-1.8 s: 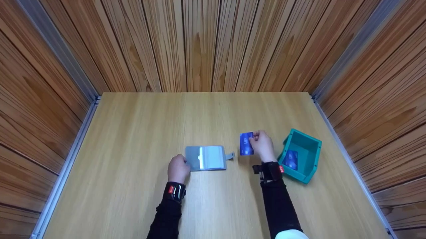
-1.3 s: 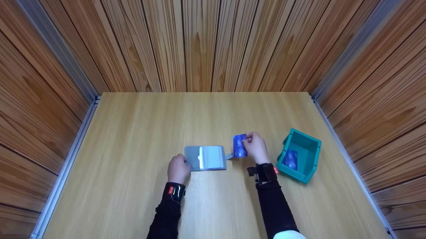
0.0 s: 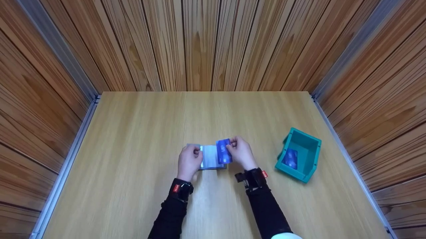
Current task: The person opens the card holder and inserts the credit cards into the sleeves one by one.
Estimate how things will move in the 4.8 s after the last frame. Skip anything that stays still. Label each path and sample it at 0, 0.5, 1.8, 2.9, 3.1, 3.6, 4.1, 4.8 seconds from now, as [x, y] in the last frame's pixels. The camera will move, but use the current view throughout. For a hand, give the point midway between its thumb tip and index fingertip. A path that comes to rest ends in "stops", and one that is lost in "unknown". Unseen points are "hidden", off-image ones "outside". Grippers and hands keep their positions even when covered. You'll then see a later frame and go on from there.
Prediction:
blue credit card: [224, 151] [219, 155] [214, 155] [203, 154] stops
right hand: [232, 144] [227, 148] [223, 149] [224, 151] [224, 153] [224, 156] stops

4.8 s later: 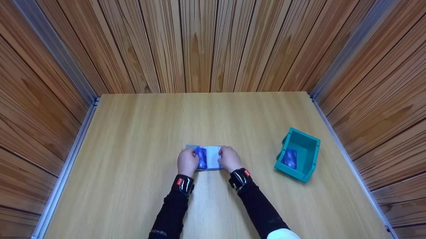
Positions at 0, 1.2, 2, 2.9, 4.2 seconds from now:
blue credit card: [200, 158] [204, 157] [209, 157] stops
left hand: [199, 155] [201, 154] [206, 156] [208, 157] [200, 151]

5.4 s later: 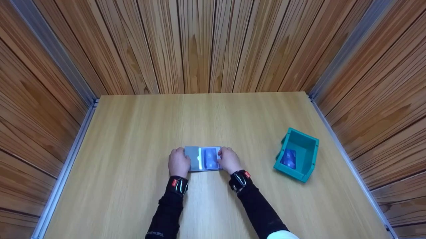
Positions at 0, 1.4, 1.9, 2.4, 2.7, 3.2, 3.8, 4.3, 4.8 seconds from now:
right hand: [222, 159] [222, 158] [222, 155] [222, 148] [221, 147] [220, 147] stops

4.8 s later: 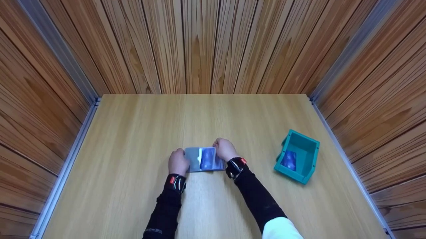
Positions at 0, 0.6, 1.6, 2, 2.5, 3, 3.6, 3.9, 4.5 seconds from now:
blue credit card: [208, 159] [205, 157] [200, 157] [196, 158] stops
right hand: [218, 147] [212, 144] [207, 150] stops

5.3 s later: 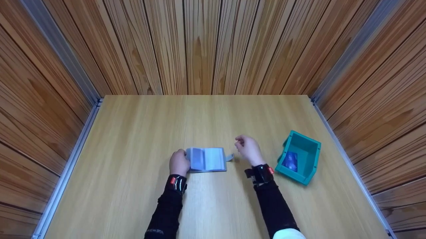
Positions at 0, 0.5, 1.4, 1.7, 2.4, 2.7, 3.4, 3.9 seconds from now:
right hand: [239, 142] [259, 141] [291, 143] [298, 147] [298, 156] [297, 158] [296, 162] [295, 161]

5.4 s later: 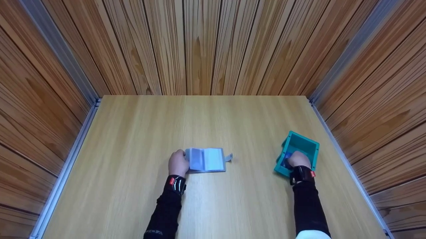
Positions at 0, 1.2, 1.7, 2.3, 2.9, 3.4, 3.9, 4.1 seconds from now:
blue credit card: [288, 161] [287, 158] [290, 154] [297, 147] [297, 140] [277, 138] [257, 139] [250, 140]
right hand: [295, 162] [296, 155] [301, 152] [307, 144] [305, 137] [288, 133] [268, 135] [259, 136]

